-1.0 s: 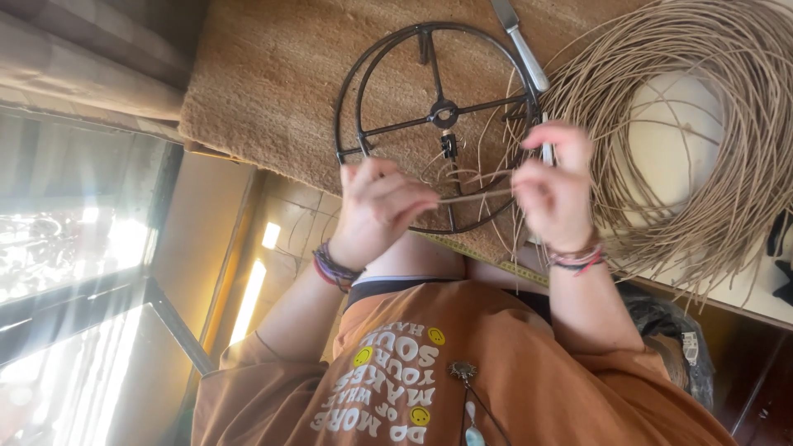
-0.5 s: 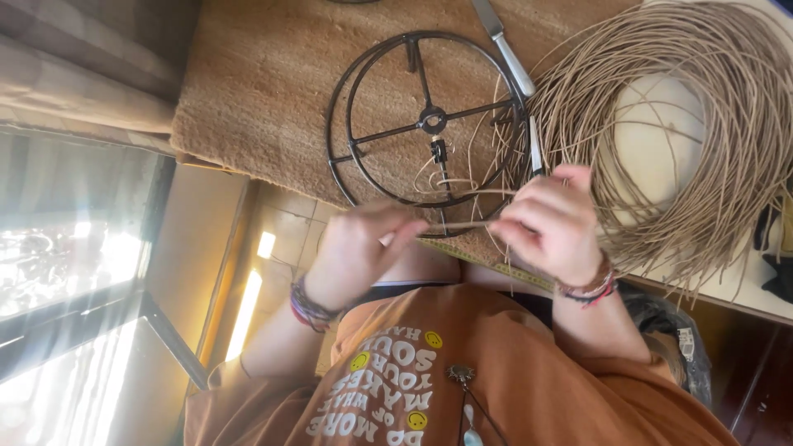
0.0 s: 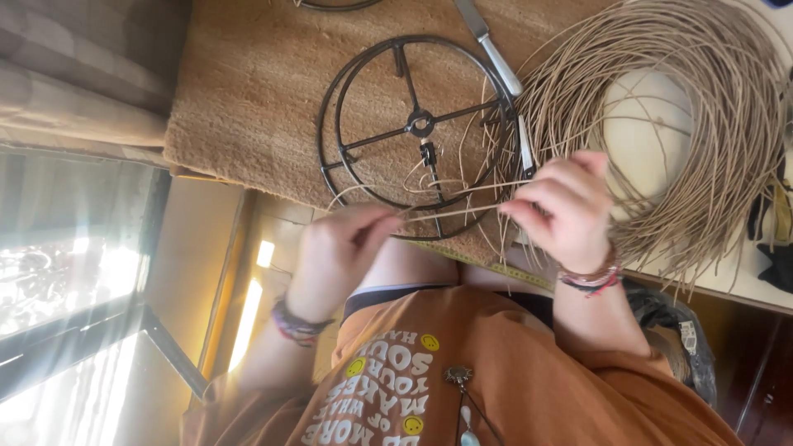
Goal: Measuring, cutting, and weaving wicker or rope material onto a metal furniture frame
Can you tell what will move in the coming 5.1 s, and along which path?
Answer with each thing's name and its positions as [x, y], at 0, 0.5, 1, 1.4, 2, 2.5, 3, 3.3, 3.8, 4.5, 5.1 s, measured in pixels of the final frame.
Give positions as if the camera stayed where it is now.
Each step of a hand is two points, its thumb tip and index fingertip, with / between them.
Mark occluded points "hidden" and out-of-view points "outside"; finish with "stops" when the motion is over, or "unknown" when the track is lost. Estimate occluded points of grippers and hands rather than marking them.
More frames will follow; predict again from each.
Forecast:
thin tan wicker strand: [456, 212] [451, 208] [432, 213] [453, 225] [443, 253] [415, 231] [452, 184] [471, 181] [453, 194] [450, 235] [440, 220]
left hand: [400, 221]/[400, 219] [371, 218]/[378, 213] [351, 213]/[361, 192] [369, 229]/[371, 225] [423, 254]/[417, 261] [376, 227]/[375, 244] [441, 182]/[437, 177] [413, 192]/[416, 184] [375, 210]/[372, 206] [415, 242]/[416, 238] [367, 231]/[368, 227]
right hand: [501, 206]/[515, 201] [517, 209]/[538, 209] [501, 225]/[521, 226] [528, 216]/[544, 215] [455, 249]/[463, 244] [453, 238]/[448, 222] [450, 173]/[452, 170] [522, 166]/[533, 166] [527, 198]/[548, 202] [475, 233]/[495, 229] [508, 216]/[516, 211]

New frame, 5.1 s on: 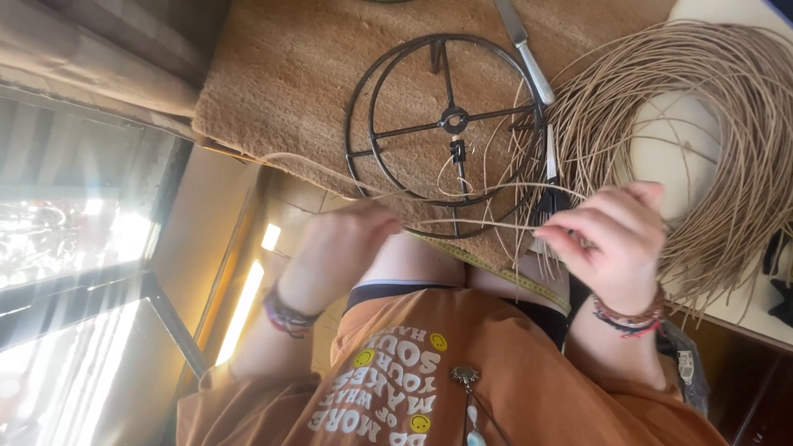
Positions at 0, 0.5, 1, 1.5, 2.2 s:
thin tan wicker strand: [471, 222] [473, 237] [463, 244] [416, 246] [467, 183]
left hand: [397, 225]/[398, 221] [450, 244]/[448, 220] [450, 249]/[458, 218] [397, 166]/[415, 150] [458, 183]/[456, 180]
right hand: [541, 226]/[548, 222] [484, 239]/[499, 237] [465, 249]/[474, 242] [466, 300]/[448, 249] [469, 180]/[475, 178]

